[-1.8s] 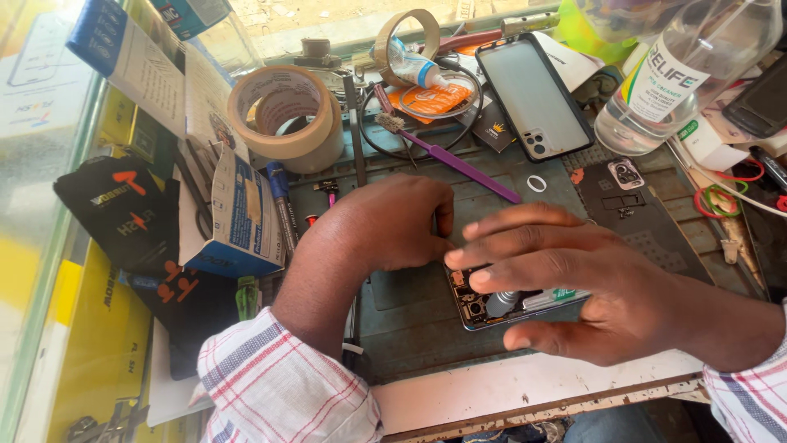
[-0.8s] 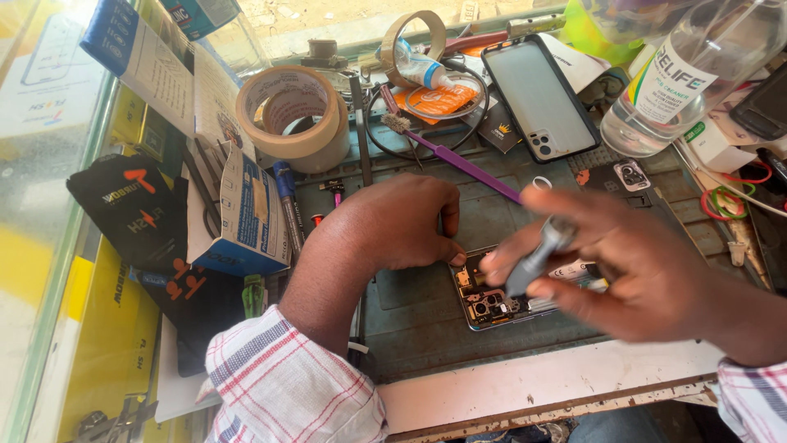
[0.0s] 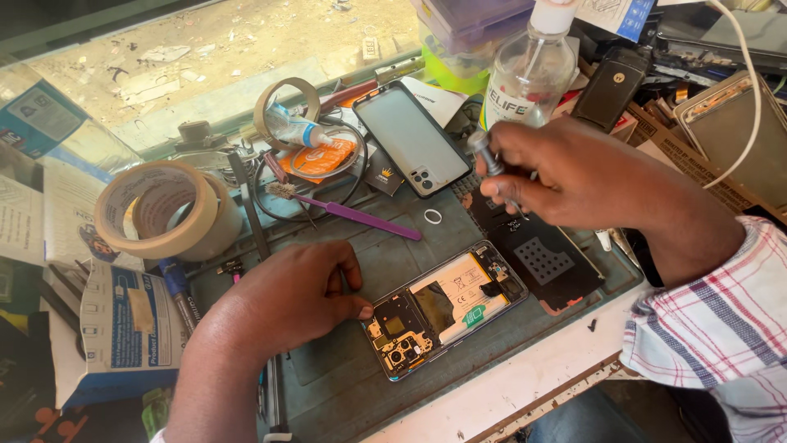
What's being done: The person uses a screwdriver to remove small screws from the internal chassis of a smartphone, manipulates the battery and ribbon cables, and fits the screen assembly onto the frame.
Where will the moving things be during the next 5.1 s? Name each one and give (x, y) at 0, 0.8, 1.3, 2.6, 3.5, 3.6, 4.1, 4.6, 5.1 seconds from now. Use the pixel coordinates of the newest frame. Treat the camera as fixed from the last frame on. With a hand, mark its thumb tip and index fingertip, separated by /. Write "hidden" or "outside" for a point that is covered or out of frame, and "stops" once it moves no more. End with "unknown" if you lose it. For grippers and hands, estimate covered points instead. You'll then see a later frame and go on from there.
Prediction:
grey precision screwdriver: (494, 170) (497, 161) (469, 236) (403, 348) (403, 376) (402, 372) (397, 355) (396, 366) (391, 365)
left hand: (370, 313)/(350, 285) (373, 312)/(354, 282) (369, 313)/(353, 294) (371, 315)/(360, 295) (379, 314)/(363, 292) (382, 315)/(365, 286) (357, 300)/(355, 291) stops
right hand: (482, 190)/(502, 173) (488, 178)/(503, 160) (460, 272)/(450, 241) (413, 378)/(370, 332) (412, 421)/(372, 369) (413, 399)/(371, 387) (404, 369)/(351, 350) (409, 376)/(357, 362) (404, 377)/(353, 357)

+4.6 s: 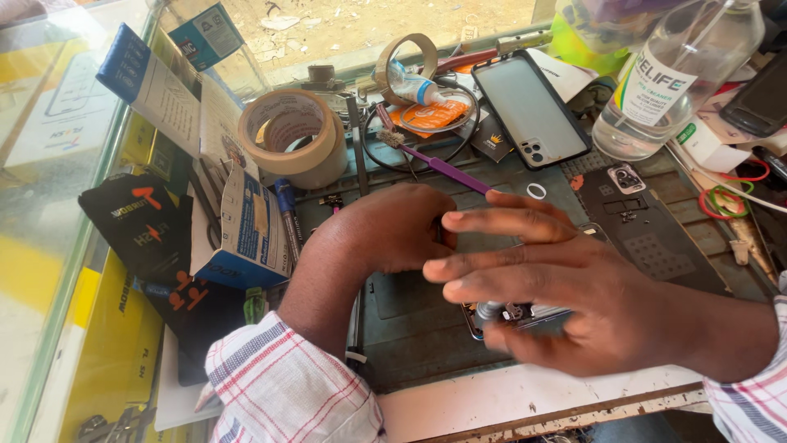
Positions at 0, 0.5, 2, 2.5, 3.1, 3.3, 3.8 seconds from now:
grey precision screwdriver: (488, 310) (483, 308) (487, 307) (493, 306) (616, 147) (638, 138) (627, 130)
left hand: (447, 255)/(444, 244) (443, 253)/(443, 239) (446, 254)/(445, 242) (450, 260)/(442, 244) (449, 271)/(434, 247) stops
right hand: (493, 327)/(457, 293) (489, 326)/(454, 288) (514, 325)/(462, 289) (503, 335)/(449, 252) (612, 188)/(596, 68) (635, 170)/(617, 145) (609, 140)/(610, 139)

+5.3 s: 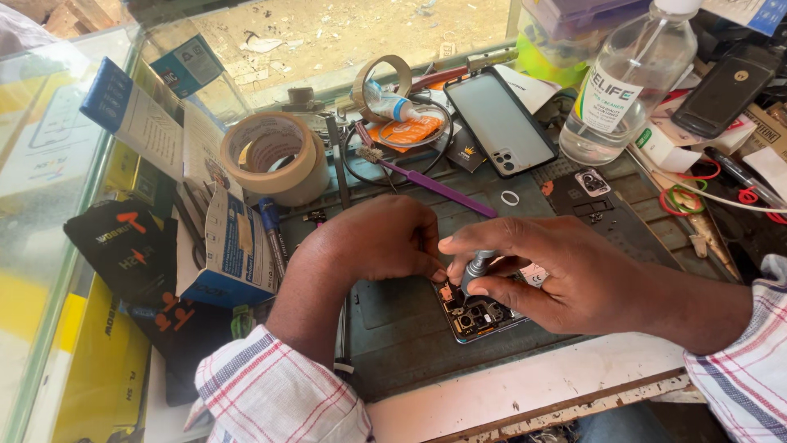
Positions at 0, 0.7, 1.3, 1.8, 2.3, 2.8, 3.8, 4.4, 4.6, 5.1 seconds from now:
grey precision screwdriver: (476, 269) (473, 276) (469, 266) (467, 275) (468, 281) (467, 284) (463, 282) (469, 272) (487, 243) (585, 151)
left hand: (434, 278)/(420, 256) (432, 276)/(423, 257) (435, 280)/(423, 255) (438, 280)/(439, 246) (437, 280)/(434, 257) (435, 277)/(421, 253) (425, 269)/(417, 257) stops
right hand: (477, 294)/(445, 240) (470, 302)/(443, 259) (474, 285)/(434, 239) (473, 295)/(433, 252) (481, 297)/(441, 261) (471, 294)/(436, 264) (479, 316)/(440, 253) (482, 293)/(433, 223) (501, 271)/(467, 171) (599, 180)/(561, 112)

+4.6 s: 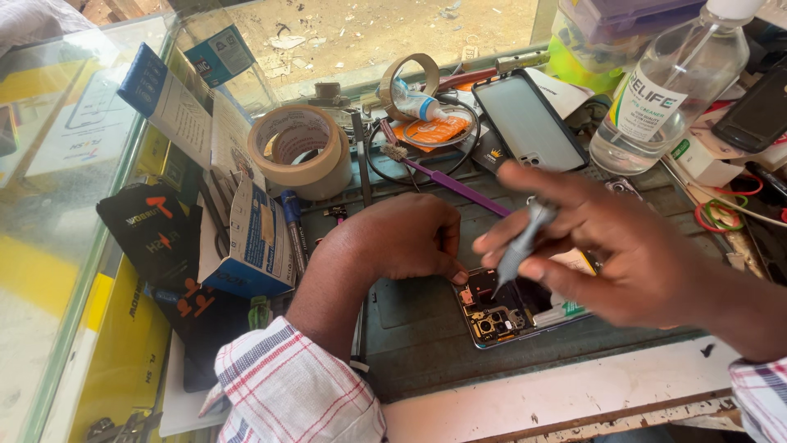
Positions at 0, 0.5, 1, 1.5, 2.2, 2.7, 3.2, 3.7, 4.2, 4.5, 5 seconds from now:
grey precision screwdriver: (520, 246) (621, 157) (608, 162) (617, 156) (535, 288) (483, 286) (481, 297) (479, 306) (476, 294) (485, 294) (485, 305)
left hand: (457, 285)/(439, 262) (459, 285)/(438, 258) (457, 282)/(435, 258) (458, 284)/(440, 257) (461, 281)/(445, 251) (452, 278)/(440, 251) (449, 280)/(438, 256) (448, 270)/(445, 248) (459, 282)/(454, 258) (452, 274)/(451, 253) (445, 266)/(447, 247)
right hand: (532, 275)/(505, 172) (635, 188)/(598, 116) (600, 186)/(621, 177) (601, 173)/(620, 166) (535, 317)/(528, 283) (488, 309)/(462, 247) (483, 325)/(471, 278) (478, 342)/(452, 280) (510, 295)/(436, 262) (524, 286)/(442, 259) (510, 280)/(450, 285)

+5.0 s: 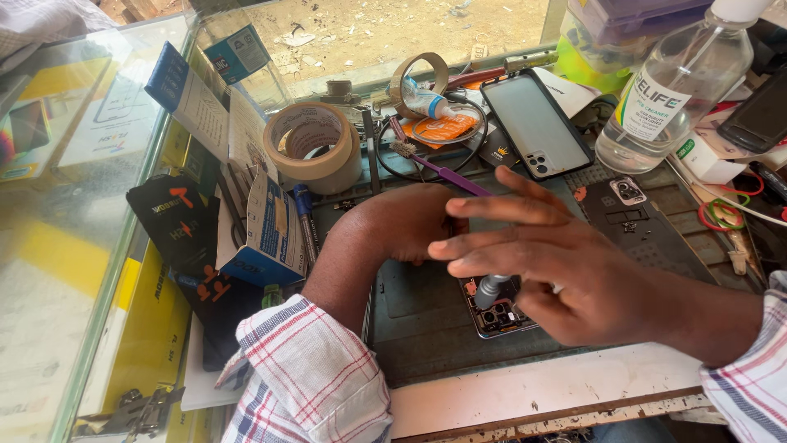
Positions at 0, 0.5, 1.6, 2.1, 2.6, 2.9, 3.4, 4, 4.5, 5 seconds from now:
grey precision screwdriver: (489, 289) (484, 286) (486, 279) (489, 283) (503, 258) (611, 194) (629, 156) (611, 145) (527, 237) (492, 213)
left hand: (452, 255)/(455, 238) (462, 261)/(461, 239) (461, 266)/(455, 248) (458, 257)/(457, 242) (459, 266)/(452, 247) (468, 275)/(454, 248) (466, 275)/(451, 244) (465, 274)/(452, 245) (456, 273)/(449, 247) (455, 277)/(452, 245)
right hand: (514, 267)/(456, 269) (506, 267)/(448, 257) (514, 287)/(460, 254) (509, 291)/(467, 263) (511, 286)/(480, 182) (618, 227)/(584, 188) (614, 174)/(634, 176) (597, 166)/(596, 156) (528, 261)/(521, 213) (496, 241)/(467, 166)

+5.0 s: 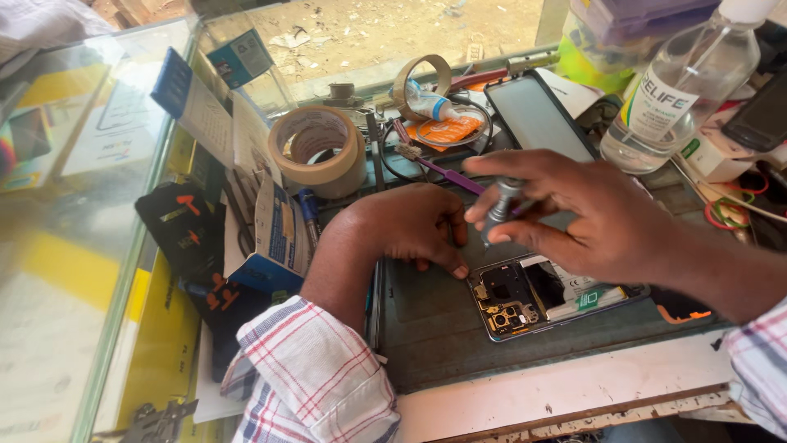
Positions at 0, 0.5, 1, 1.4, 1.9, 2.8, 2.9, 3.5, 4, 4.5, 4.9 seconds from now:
grey precision screwdriver: (498, 212) (487, 231) (488, 235) (487, 233) (483, 244) (482, 233) (478, 230) (480, 248) (478, 249) (478, 245) (480, 241)
left hand: (459, 276)/(454, 245) (449, 275)/(440, 246) (460, 275)/(460, 246) (460, 276)/(456, 246) (461, 270)/(451, 252) (458, 275)/(449, 247) (459, 275)/(449, 251) (457, 271)/(458, 242) (457, 272)/(449, 252) stops
right hand: (502, 240)/(473, 164) (485, 261)/(462, 197) (488, 266)/(466, 210) (487, 264)/(462, 209) (477, 272)/(449, 224) (485, 268)/(453, 210) (485, 252)/(446, 215) (510, 240)/(448, 234) (517, 231)/(442, 233) (512, 229)/(448, 228) (482, 261)/(448, 222)

